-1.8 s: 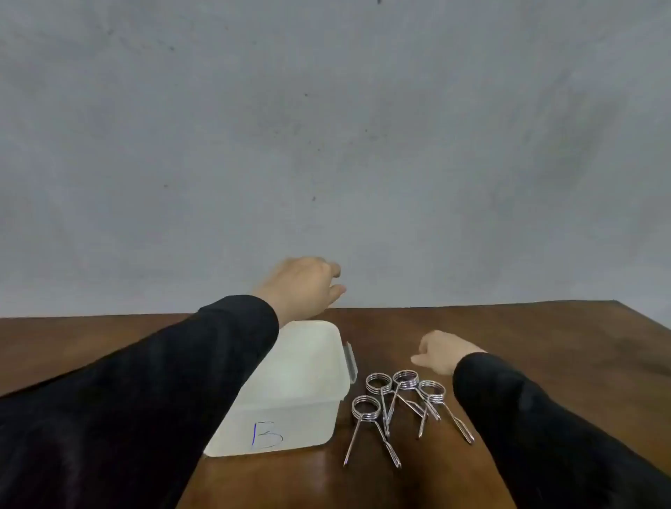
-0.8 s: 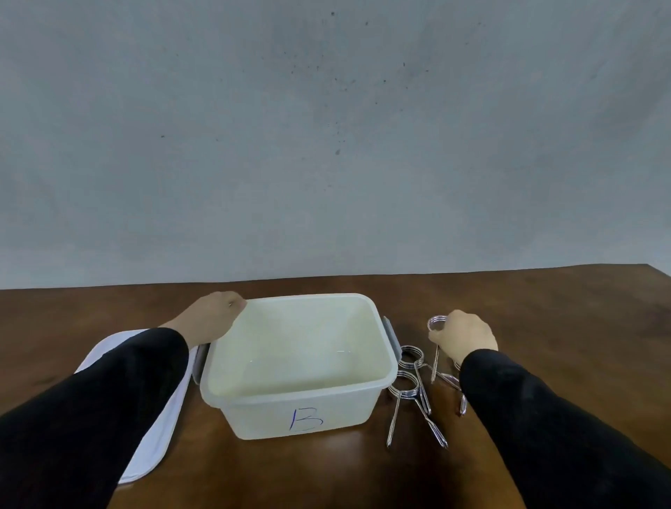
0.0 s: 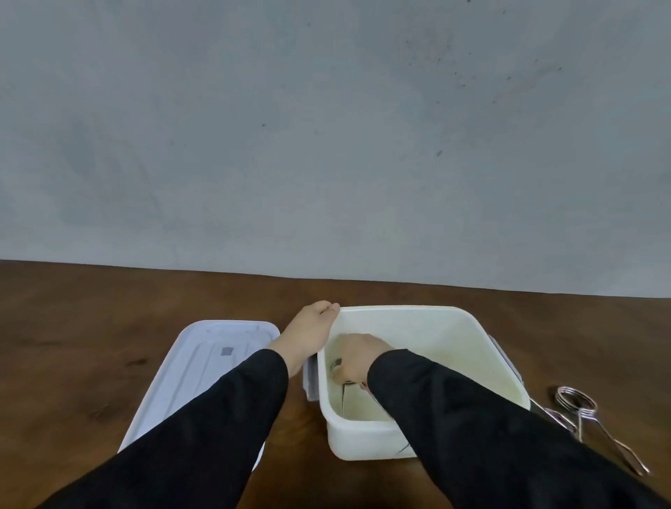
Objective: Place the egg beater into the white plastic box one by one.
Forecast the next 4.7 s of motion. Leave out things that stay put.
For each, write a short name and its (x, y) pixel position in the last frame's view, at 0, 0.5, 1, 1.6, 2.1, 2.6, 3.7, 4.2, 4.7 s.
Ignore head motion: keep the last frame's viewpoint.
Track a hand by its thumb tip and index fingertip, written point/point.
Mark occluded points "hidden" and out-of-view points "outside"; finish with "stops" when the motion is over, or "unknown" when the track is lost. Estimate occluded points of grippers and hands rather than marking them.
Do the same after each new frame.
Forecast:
metal coil egg beater: (345, 380) (353, 396) stops
metal coil egg beater: (583, 414) (583, 414) (584, 414) (527, 300) (353, 389) stops
metal coil egg beater: (521, 398) (521, 398) (521, 398) (521, 398) hidden hidden (513, 392) (538, 291) (433, 388)
left hand: (334, 303)/(338, 322) (336, 303)/(329, 329) (341, 302)/(344, 319) (343, 303)/(334, 329) (341, 308)/(338, 330) (339, 307)/(336, 334) (345, 310)/(346, 333) (347, 310)/(347, 333) (344, 310)/(337, 338)
right hand: (339, 374)/(340, 363) (386, 304)/(392, 322) (568, 402)/(591, 409) (512, 295)/(538, 310) (347, 388)/(349, 371) (337, 376)/(345, 367) (509, 396)/(513, 397) (530, 282)/(535, 292) (425, 370)/(433, 365)

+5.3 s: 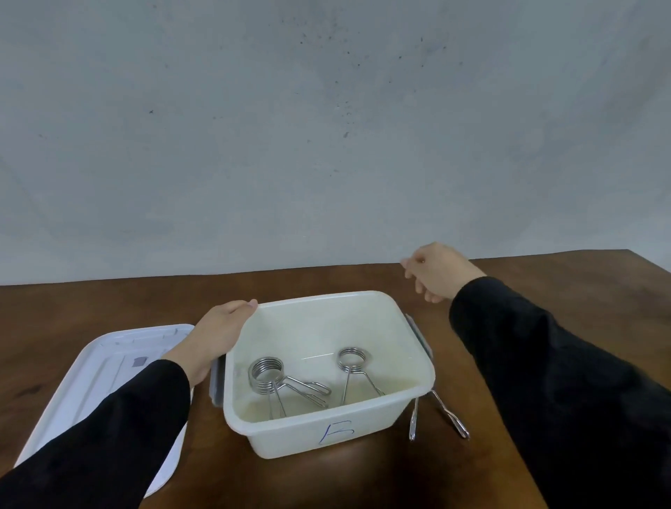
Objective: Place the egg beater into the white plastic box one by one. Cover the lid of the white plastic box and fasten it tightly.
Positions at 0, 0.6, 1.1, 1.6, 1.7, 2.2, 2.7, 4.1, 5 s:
metal coil egg beater: (427, 395) (433, 390) (457, 287) (352, 356) (352, 359) (351, 359) (352, 364) (352, 364) hidden
white plastic box lid: (110, 399) (110, 399) (110, 399) (110, 399) (110, 399) (110, 399) (110, 399) (290, 276) (313, 349)
left hand: (256, 300)/(257, 326) (259, 299)/(262, 320) (255, 297)/(257, 323) (253, 300)/(246, 323) (252, 300)/(245, 327) (251, 299)/(247, 322) (186, 317)/(195, 324) (56, 208)/(101, 242) (250, 331)/(248, 316)
right hand: (407, 260)/(412, 281) (412, 391)/(426, 378) (447, 280)/(468, 293) (339, 352)/(356, 345) (341, 352)/(357, 345) (334, 357)/(356, 345) (321, 300)/(346, 320) (373, 275)/(390, 228) (401, 324)/(399, 332)

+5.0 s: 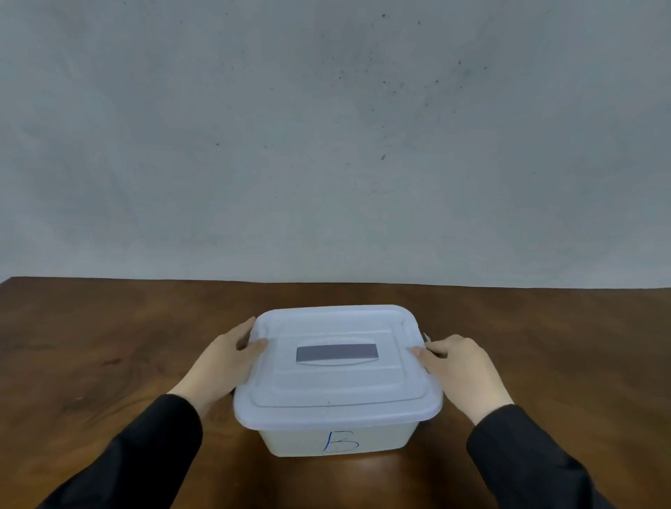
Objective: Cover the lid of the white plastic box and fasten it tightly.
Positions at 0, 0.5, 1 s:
left hand: (268, 334)/(271, 321) (274, 348)/(266, 333) (264, 341)/(248, 316)
right hand: (416, 346)/(416, 354) (406, 350)/(415, 339) (411, 351)/(423, 323)

